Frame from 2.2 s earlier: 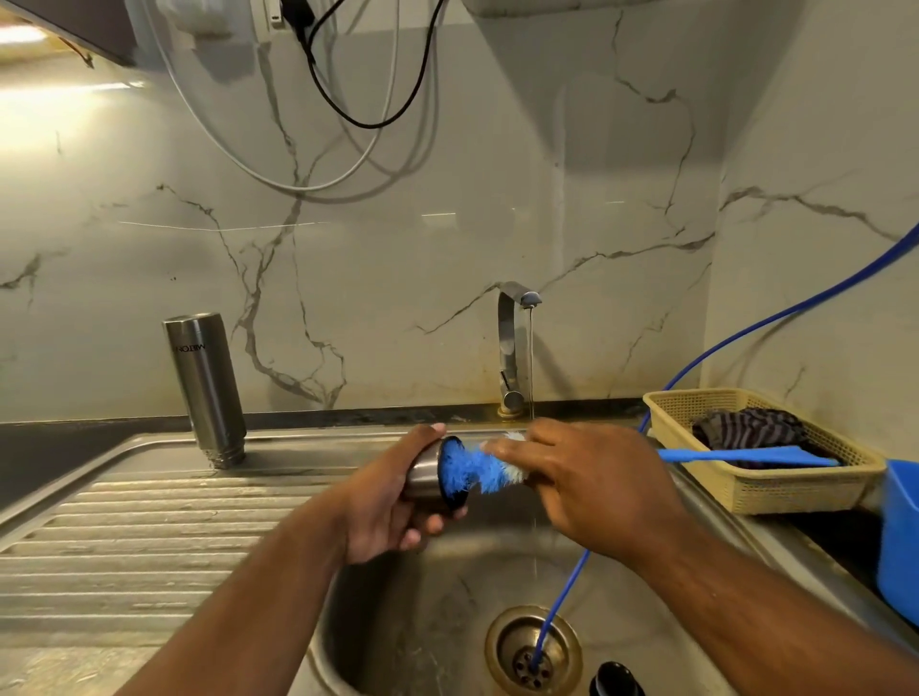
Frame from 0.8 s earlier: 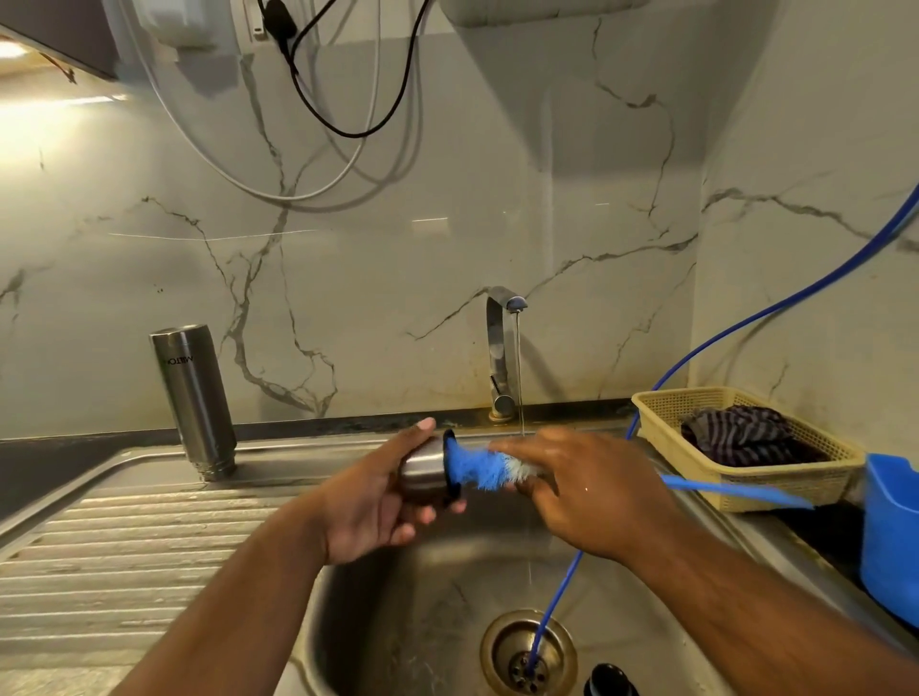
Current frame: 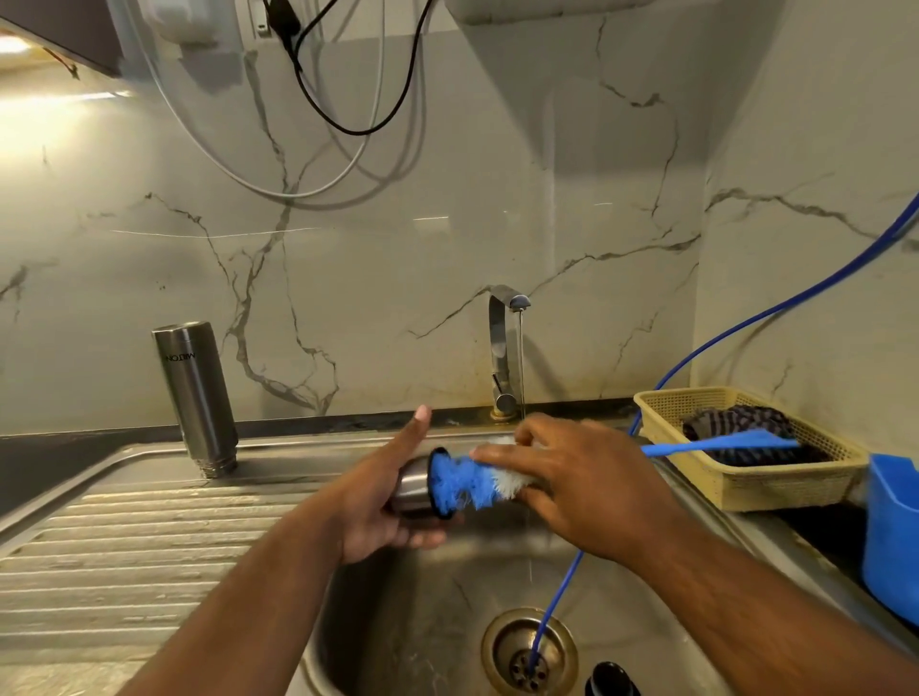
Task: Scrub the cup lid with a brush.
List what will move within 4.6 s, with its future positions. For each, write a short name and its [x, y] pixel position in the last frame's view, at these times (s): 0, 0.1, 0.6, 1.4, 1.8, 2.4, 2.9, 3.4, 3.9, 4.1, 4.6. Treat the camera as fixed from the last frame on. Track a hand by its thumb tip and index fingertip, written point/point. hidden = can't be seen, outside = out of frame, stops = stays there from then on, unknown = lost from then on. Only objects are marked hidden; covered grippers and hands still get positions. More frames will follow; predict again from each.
small steel cup lid: [421, 485] [421, 514] [426, 443] [421, 459] [448, 491] [428, 454] [425, 462] [428, 504] [385, 429] [369, 450] [484, 470]
blue and white bottle brush: [543, 468] [544, 473] [498, 512] [537, 491] [556, 483] [539, 470] [536, 453] [538, 472] [545, 458] [573, 438] [595, 349]
left hand: [436, 422]/[456, 470] [455, 446]/[464, 513] [466, 424]/[439, 425] [405, 409]/[433, 433] [477, 447]/[466, 468] [415, 399]/[422, 423] [444, 407]/[449, 440] [450, 453]/[438, 476] [382, 382]/[397, 411] [370, 398]/[377, 430] [524, 487]/[498, 454]
right hand: [510, 505]/[478, 447] [503, 512]/[480, 459] [444, 511]/[484, 500] [457, 460]/[476, 449] [488, 504]/[479, 440] [467, 511]/[472, 453] [477, 476]/[479, 427] [479, 514]/[466, 465] [466, 469]/[483, 417] [496, 449]/[507, 395] [551, 392]/[515, 344]

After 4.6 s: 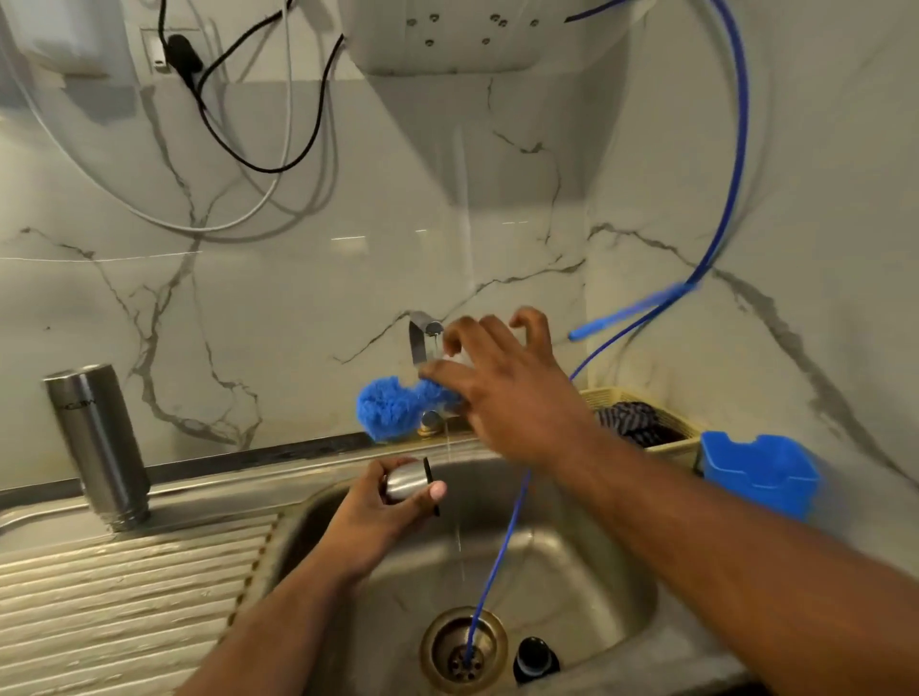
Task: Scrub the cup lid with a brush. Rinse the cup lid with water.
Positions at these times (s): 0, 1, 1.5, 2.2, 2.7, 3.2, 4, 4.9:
small steel cup lid: [409, 482] [525, 477] [485, 464] [441, 465] [435, 455] [450, 447] [453, 461] [435, 456]
blue and white bottle brush: [492, 369] [771, 410] [748, 429] stops
left hand: [445, 493]/[422, 467] [563, 483]/[523, 456] [502, 442]/[490, 445] [454, 483]/[431, 443] [452, 473]/[429, 433] [433, 443]/[442, 435] [450, 467]/[458, 465] [418, 441]/[436, 454]
right hand: [462, 407]/[428, 369] [781, 435]/[707, 411] [652, 385]/[607, 332] [424, 462]/[437, 454] [440, 435]/[438, 466] [453, 441]/[450, 430] [463, 431]/[446, 463] [421, 464]/[435, 430]

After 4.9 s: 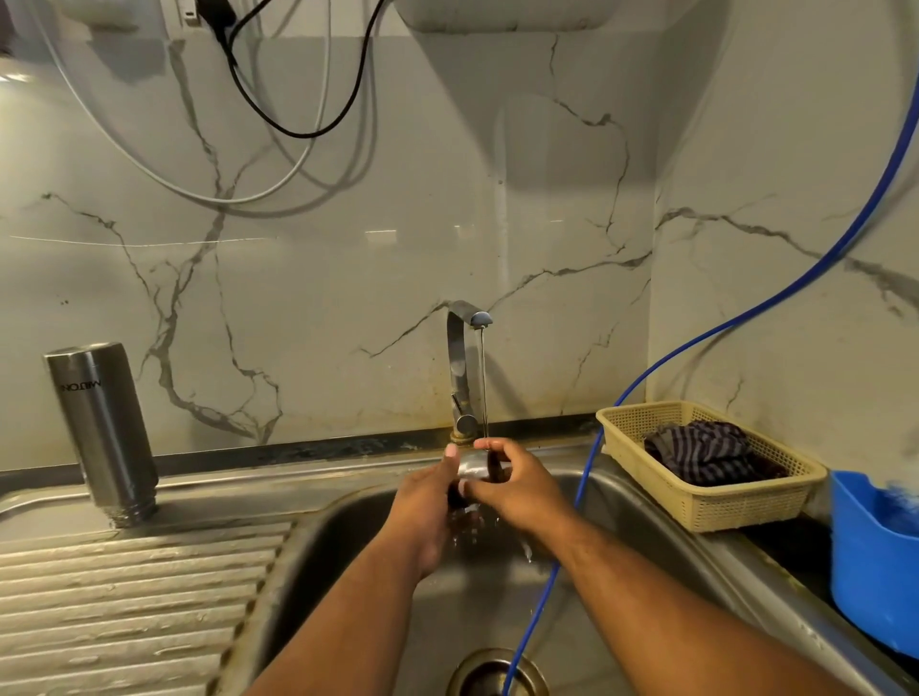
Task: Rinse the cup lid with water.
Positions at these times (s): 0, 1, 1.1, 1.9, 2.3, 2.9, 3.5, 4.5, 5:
small steel cup lid: [475, 471] [468, 460] [477, 454] [468, 435] [473, 434] [480, 440] [482, 437] [490, 435] [486, 453]
left hand: [456, 452]/[476, 468] [447, 472]/[466, 470] [451, 466]/[472, 459] [463, 437]/[476, 429] [475, 436]/[479, 436] [485, 461]/[476, 425] [461, 441]/[476, 439] [454, 455]/[465, 438] [456, 466]/[480, 478]
right hand: [458, 479]/[475, 439] [436, 474]/[468, 437] [445, 465]/[478, 434] [468, 448]/[479, 405] [486, 430]/[472, 432] [495, 438]/[482, 438] [475, 452]/[475, 442] [473, 455]/[500, 399] [465, 481]/[490, 433]

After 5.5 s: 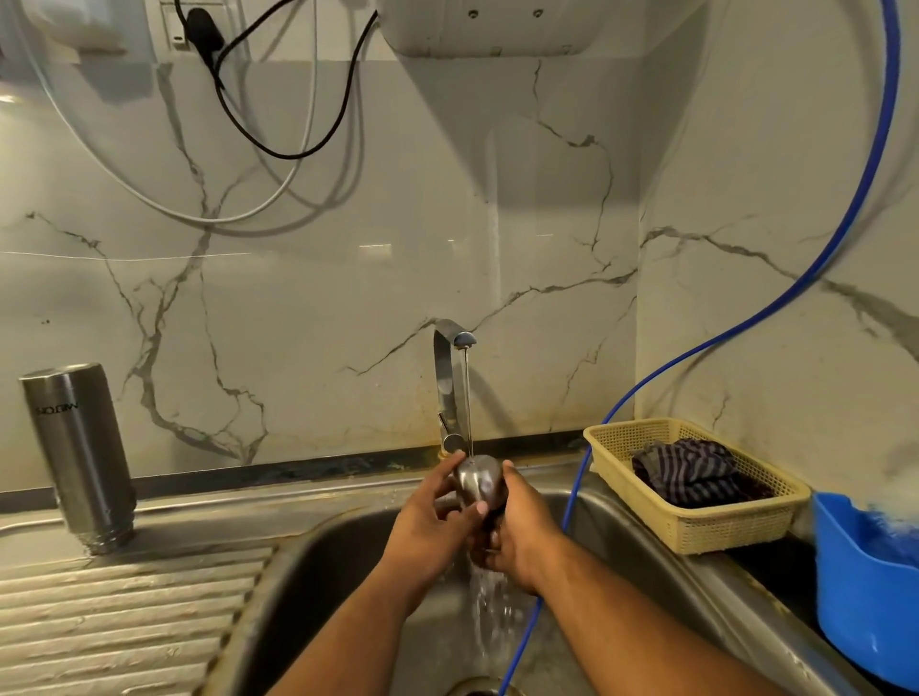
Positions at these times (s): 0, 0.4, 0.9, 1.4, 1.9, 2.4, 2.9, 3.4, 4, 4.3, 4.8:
small steel cup lid: [481, 482] [474, 483] [477, 475] [475, 475] [468, 482] [426, 497] [234, 480] [201, 512] [211, 516] stops
left hand: [482, 506]/[467, 454] [463, 513]/[451, 455] [426, 491]/[434, 475] [428, 497]/[432, 482] [436, 544]/[433, 512] [315, 593]/[326, 545] [187, 587]/[201, 554] [192, 582]/[208, 544] [300, 561]/[314, 527] [396, 563]/[405, 528] [470, 611]/[471, 590]
right hand: [502, 465]/[466, 499] [449, 473]/[473, 469] [464, 472]/[484, 470] [461, 489]/[488, 474] [450, 489]/[478, 449] [403, 495]/[434, 489] [220, 500]/[239, 450] [199, 525]/[210, 480] [373, 468]/[375, 449] [494, 503]/[487, 489] outside

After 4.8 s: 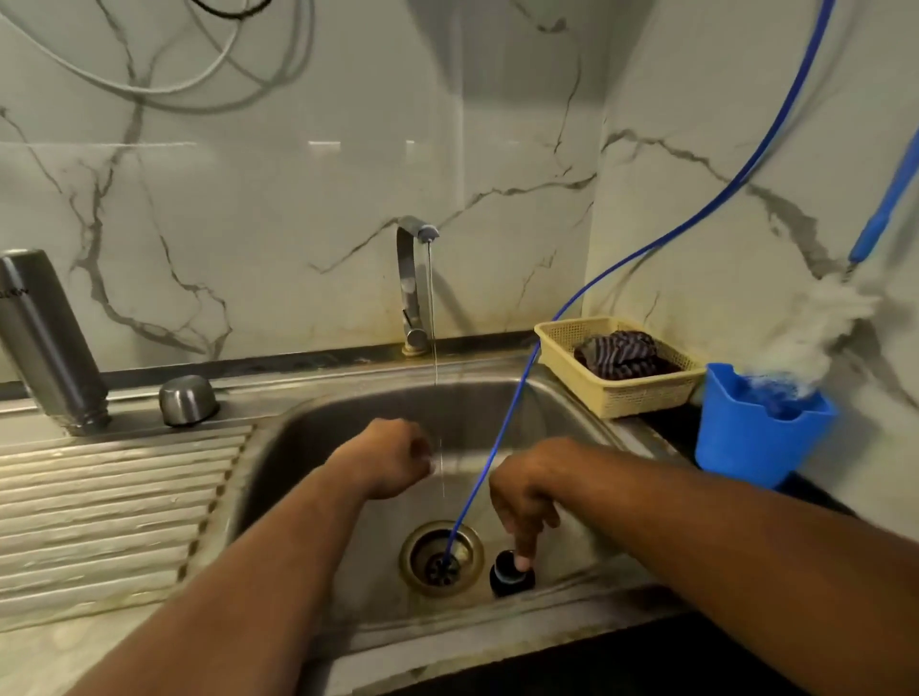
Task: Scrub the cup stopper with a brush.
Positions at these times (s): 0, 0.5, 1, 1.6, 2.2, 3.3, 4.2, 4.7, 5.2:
blue and white bottle brush: [823, 320] [823, 320] [823, 320] [823, 320] [823, 320] [823, 320] [811, 334] [844, 285] [831, 266]
black cup stopper: [511, 574] [510, 579] [436, 388] [434, 374] [413, 394] [429, 374] [483, 391] [468, 400] [469, 403]
left hand: [432, 464]/[432, 451] [438, 467]/[438, 452] [415, 442]/[412, 433] [412, 411]/[403, 384] [426, 408]/[415, 396] [404, 375]/[418, 378] [472, 386]/[476, 391] [456, 394]/[458, 397] [454, 397]/[457, 399]
right hand: [522, 563]/[525, 529] [504, 586]/[534, 564] [438, 396]/[446, 380] [442, 393]/[437, 377] [429, 412]/[422, 392] [421, 392]/[422, 349] [833, 374]/[749, 354] [862, 324]/[786, 305] [844, 313]/[772, 294]

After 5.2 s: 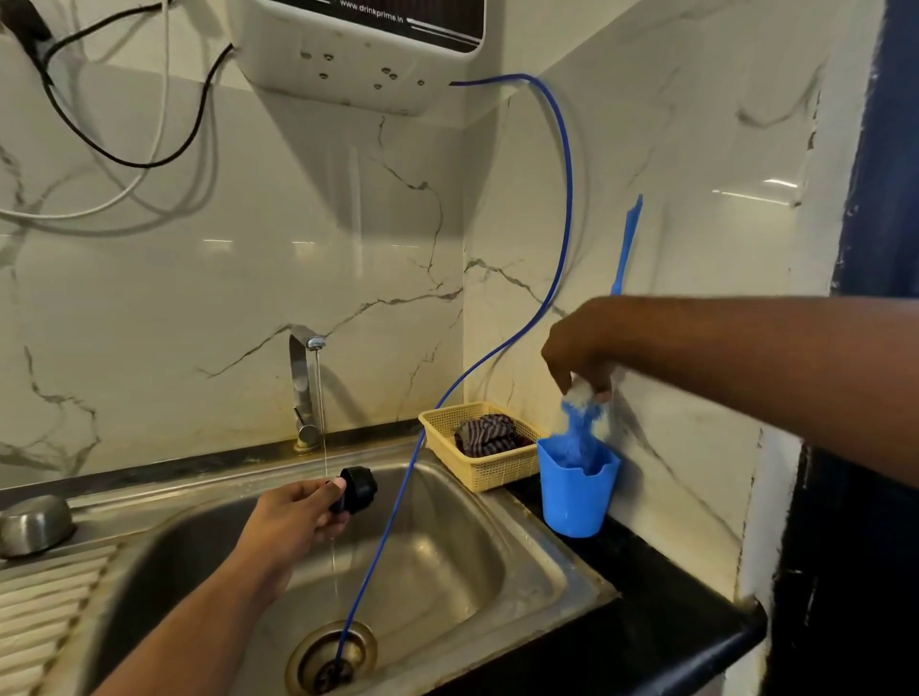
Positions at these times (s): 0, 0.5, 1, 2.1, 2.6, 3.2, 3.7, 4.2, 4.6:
blue and white bottle brush: [593, 366] [430, 383] [377, 461] [357, 477] [359, 469] [367, 467] [343, 462] [329, 452] [325, 452]
black cup stopper: [353, 491] [296, 475] [282, 483] [259, 474] [267, 466] [273, 459] [271, 462] stops
left hand: [338, 487]/[342, 488] [276, 462]/[287, 470] [264, 465]/[281, 473] [238, 463]/[262, 464] [252, 458]/[263, 454] [273, 475]/[264, 458] [253, 449]/[268, 447] [248, 440]/[277, 444] [242, 442]/[274, 438]
right hand: [604, 397]/[568, 385] [402, 408]/[393, 365] [356, 476]/[337, 438] [350, 483]/[315, 442] [355, 477]/[322, 429] [360, 480]/[332, 432] [318, 470]/[310, 424] [304, 474]/[290, 430] [306, 477]/[289, 429]

